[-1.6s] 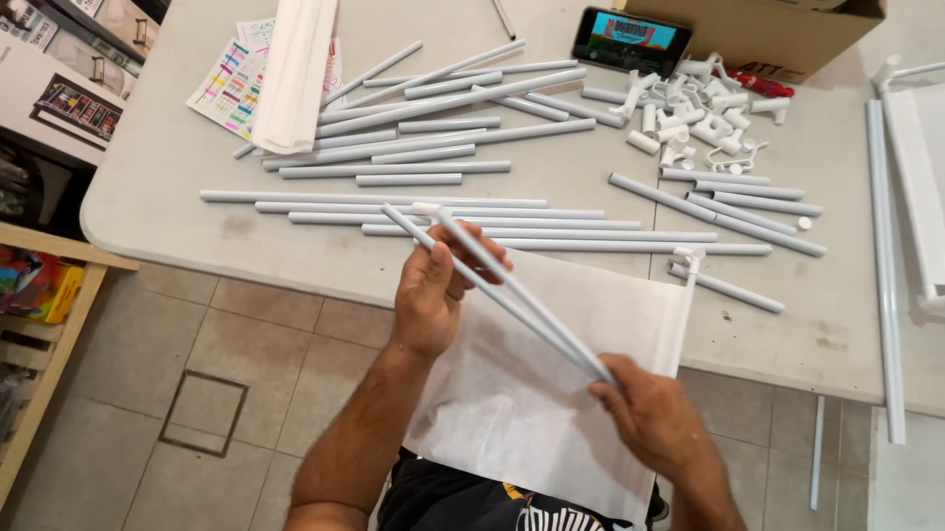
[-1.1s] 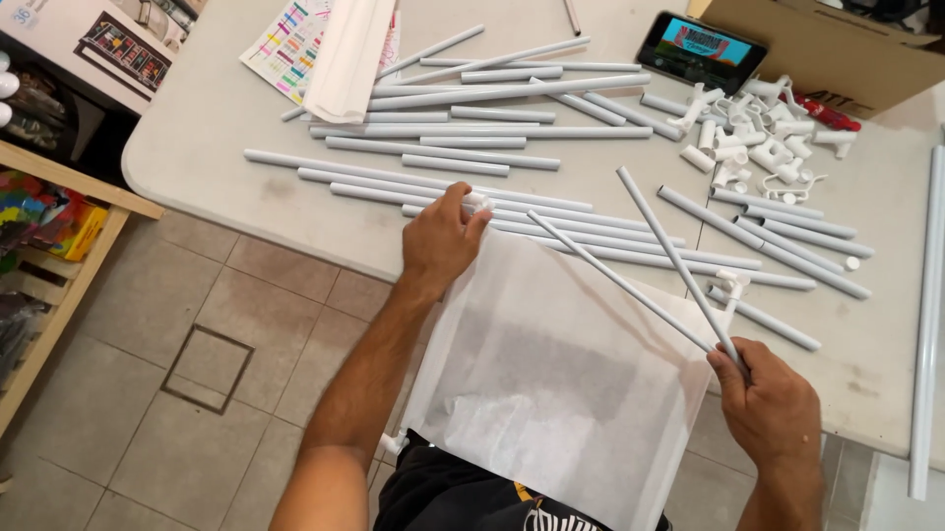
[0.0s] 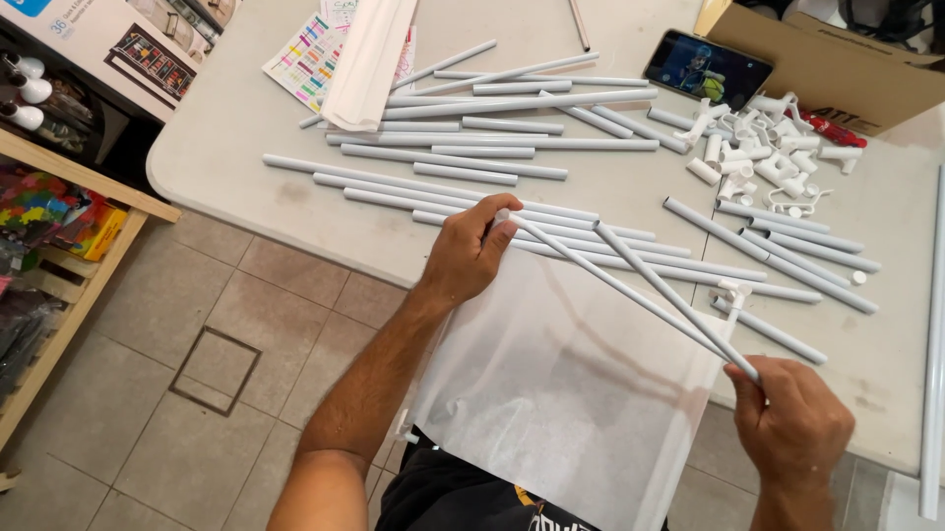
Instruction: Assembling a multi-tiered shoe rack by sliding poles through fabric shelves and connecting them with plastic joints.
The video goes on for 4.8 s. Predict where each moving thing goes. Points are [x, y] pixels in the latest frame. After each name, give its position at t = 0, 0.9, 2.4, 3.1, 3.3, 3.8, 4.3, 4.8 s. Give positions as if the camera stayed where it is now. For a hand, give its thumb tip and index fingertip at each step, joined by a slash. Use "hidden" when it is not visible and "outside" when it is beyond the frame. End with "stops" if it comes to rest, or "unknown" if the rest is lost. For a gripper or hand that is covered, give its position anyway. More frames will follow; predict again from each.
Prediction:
white fabric shelf with side poles and corner joints: [569, 383] [582, 384] [554, 390] [535, 376] [537, 376] [541, 389] [549, 393] [558, 396]
thin light grey pole: [632, 295] [655, 272] [614, 283] [627, 277] [622, 270] [610, 261] [618, 275] [639, 286]
thin light grey pole: [682, 307] [698, 263] [685, 274] [737, 214] [765, 216] outside outside outside
left hand: [511, 224]/[518, 212] [513, 231]/[519, 221] [627, 289]/[623, 287] [601, 270]/[596, 274] [591, 262]/[592, 267] [575, 254]/[575, 260] [584, 263]/[581, 265] [754, 352]/[742, 338]
right hand: [731, 365]/[746, 370] [743, 322]/[750, 334] [743, 332]/[742, 323] [700, 299]/[726, 294] [716, 310]/[738, 278] [773, 336]/[794, 299] [827, 337]/[844, 328] [851, 371]/[838, 355]

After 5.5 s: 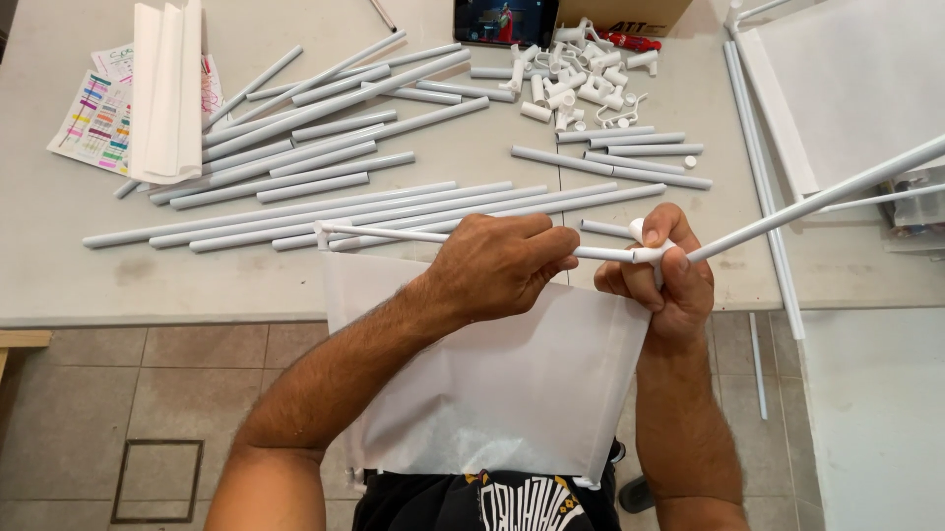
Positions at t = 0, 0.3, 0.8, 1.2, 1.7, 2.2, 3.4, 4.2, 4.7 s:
white fabric shelf with side poles and corner joints: [480, 369] [465, 377] [451, 389] [445, 385] [438, 392] [457, 380] [286, 83] [588, 159] [520, 273]
thin light grey pole: [480, 242] [458, 248] [421, 265] [417, 257] [418, 255] [440, 243] [52, 170] [468, 346] [493, 419]
thin light grey pole: [820, 199] [821, 218] [814, 191] [771, 164] [658, 161] [697, 132] [666, 220] [805, 290] [768, 286]
left hand: [573, 258]/[560, 260] [566, 258]/[556, 258] [549, 260]/[546, 265] [548, 254]/[548, 262] [546, 259]/[549, 265] [532, 251]/[518, 243] [100, 192]/[132, 198] [344, 307]/[367, 300] [355, 357]/[371, 342]
right hand: [680, 256]/[659, 247] [665, 253]/[649, 245] [635, 253]/[619, 243] [618, 267]/[615, 250] [611, 256]/[609, 248] [609, 242]/[602, 238] [593, 305]/[587, 270] [723, 286]/[724, 287] [681, 315]/[682, 309]

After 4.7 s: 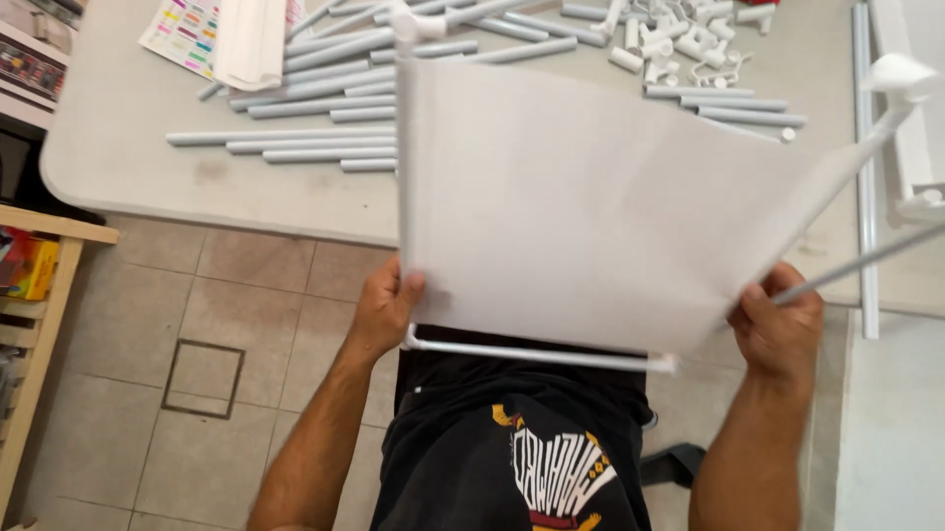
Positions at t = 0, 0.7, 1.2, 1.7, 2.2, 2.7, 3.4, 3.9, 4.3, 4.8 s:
white fabric shelf with side poles and corner joints: [591, 214] [571, 189] [575, 199] [568, 189] [567, 191] [582, 201] [574, 186] [572, 286] [584, 276] [553, 264]
thin light grey pole: [539, 355] [528, 309] [536, 316] [533, 308] [533, 308] [536, 315] [530, 306] [509, 381] [512, 385] [489, 387]
thin light grey pole: [864, 263] [786, 200] [775, 202] [765, 201] [760, 202] [775, 207] [770, 190] [784, 253] [800, 102] [640, 43]
left hand: [416, 272]/[428, 264] [414, 267]/[405, 254] [420, 270]/[413, 259] [418, 270]/[412, 260] [416, 269]/[411, 260] [419, 273]/[413, 267] [406, 279]/[410, 263] [376, 144]/[394, 106] [412, 130]/[380, 171] [376, 127]/[366, 96]
right hand: [753, 282]/[755, 277] [697, 280]/[710, 267] [693, 277]/[707, 278] [696, 280]/[706, 275] [693, 279]/[705, 267] [692, 282]/[708, 281] [691, 287]/[712, 307] [796, 305]/[772, 296] [932, 143]/[921, 133] [688, 46]/[678, 24]

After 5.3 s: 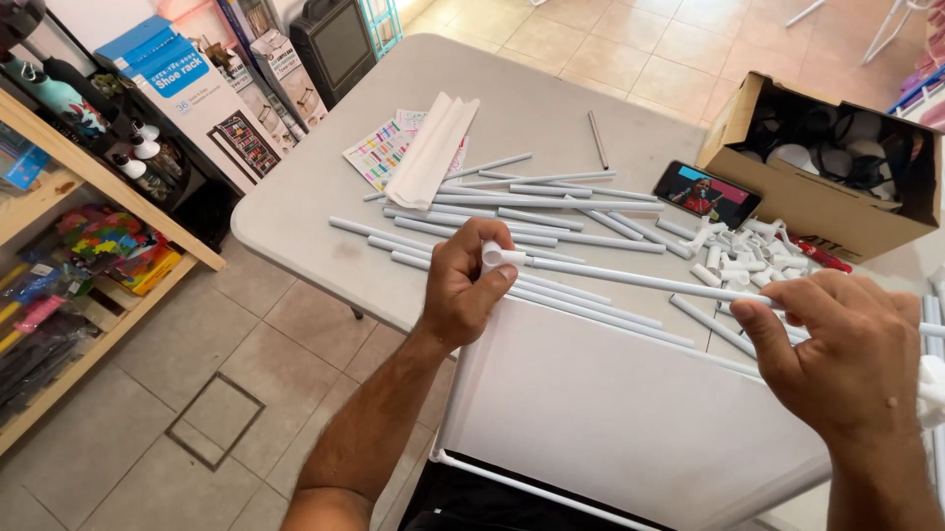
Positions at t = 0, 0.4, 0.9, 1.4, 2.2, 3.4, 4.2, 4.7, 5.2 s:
white fabric shelf with side poles and corner joints: [620, 413] [635, 423] [638, 419] [646, 428] [642, 449] [636, 360] [611, 449] [601, 449] [596, 442]
thin light grey pole: [546, 494] [558, 503] [575, 490] [585, 486] [547, 469] hidden outside stops
thin light grey pole: [716, 294] [715, 300] [718, 307] [728, 309] [676, 311] [645, 286] [654, 328] [633, 309] [639, 299]
left hand: [507, 270]/[506, 257] [519, 287]/[518, 271] [513, 284]/[508, 270] [532, 298]/[524, 285] [490, 274]/[483, 266] [533, 262]/[524, 242] [779, 371]/[768, 379] [765, 349]/[748, 354] [771, 327]/[755, 333]
right hand: [741, 301]/[764, 308] [727, 305]/[732, 320] [724, 310]/[718, 301] [725, 311]/[739, 314] unknown

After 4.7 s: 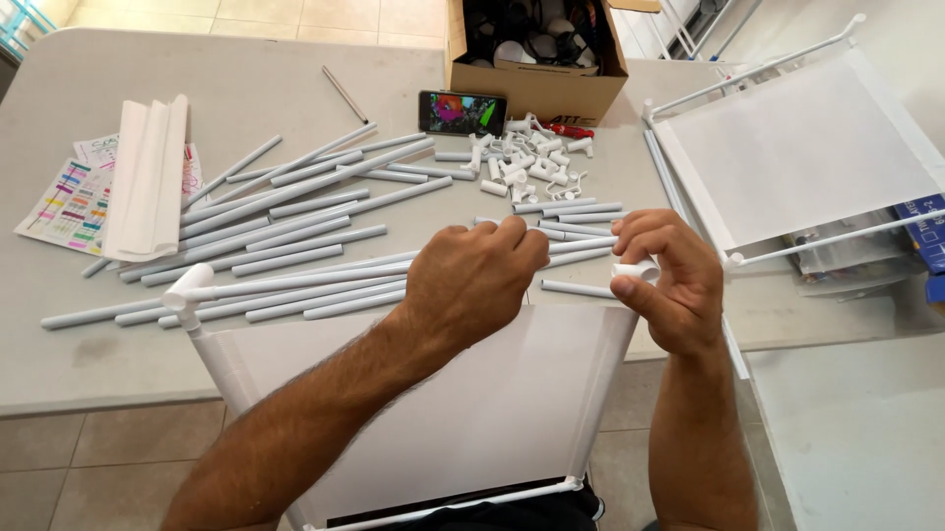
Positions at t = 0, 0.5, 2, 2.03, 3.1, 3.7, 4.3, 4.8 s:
white fabric shelf with side poles and corner joints: [436, 413] [428, 411] [455, 392] [455, 392] [441, 415] [432, 423] [439, 418] [428, 420]
thin light grey pole: [446, 509] [440, 511] [450, 505] [451, 506] [482, 519] [481, 526] [457, 529] outside
thin light grey pole: [411, 267] [406, 257] [468, 259] [468, 260] [448, 273] [443, 279] [443, 284] [431, 281]
left hand: [525, 249]/[520, 258] [517, 231]/[513, 239] [535, 273]/[533, 276] [535, 272]/[533, 276] [520, 282]/[525, 286] [522, 284]/[534, 290] [602, 291]/[572, 322] [599, 290]/[560, 312]
right hand: [612, 277]/[626, 267] [601, 267]/[616, 260] [664, 267]/[672, 255] [665, 267]/[672, 256] [646, 275]/[656, 265] [643, 261]/[640, 253] [622, 267]/[615, 261] [614, 250]/[603, 252]

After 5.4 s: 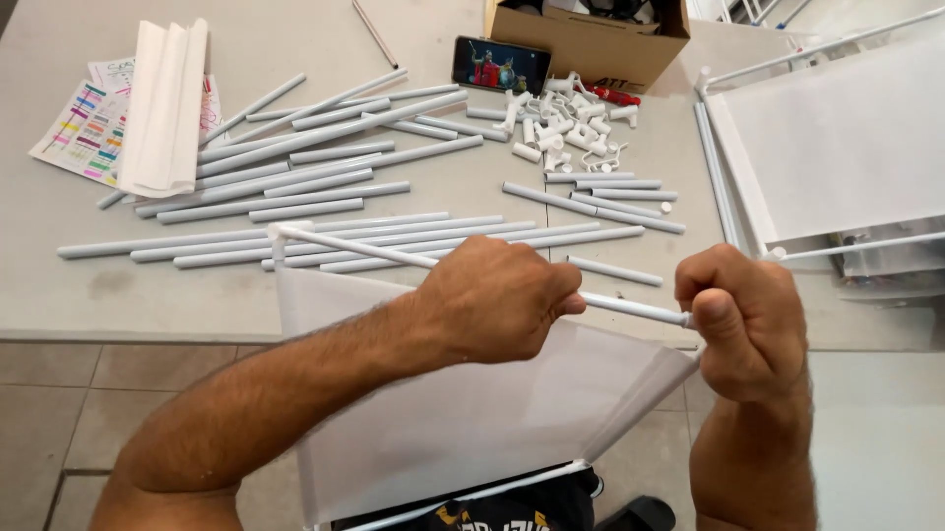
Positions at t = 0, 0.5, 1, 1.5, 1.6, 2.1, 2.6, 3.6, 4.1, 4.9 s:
white fabric shelf with side poles and corner joints: [458, 395] [464, 394] [463, 385] [459, 385] [458, 385] [453, 391] [485, 370] [470, 378] [472, 375] [456, 370]
thin light grey pole: [461, 497] [454, 492] [453, 482] [480, 472] [483, 470] [506, 476] [465, 480] [465, 487] [470, 486] [459, 490]
thin light grey pole: [480, 274] [484, 271] [483, 264] [477, 262] [473, 266] [461, 271] [512, 255] [481, 243] [479, 244] [456, 228]
left hand: [577, 297]/[533, 306] [575, 288]/[529, 298] [562, 280]/[524, 291] [562, 272]/[527, 298] [564, 276]/[527, 304] [579, 289]/[542, 309] [273, 215]/[281, 210] [284, 325]/[296, 358] [281, 330]/[293, 362] [308, 404]/[309, 427]
right hand: [711, 291]/[688, 307] [760, 313]/[687, 295] [769, 311]/[673, 292] [763, 285]/[675, 302] [739, 270]/[688, 311] [703, 267]/[698, 317] [703, 302]/[718, 308] [695, 249]/[693, 278] [689, 247]/[690, 274] [602, 415]/[588, 403]

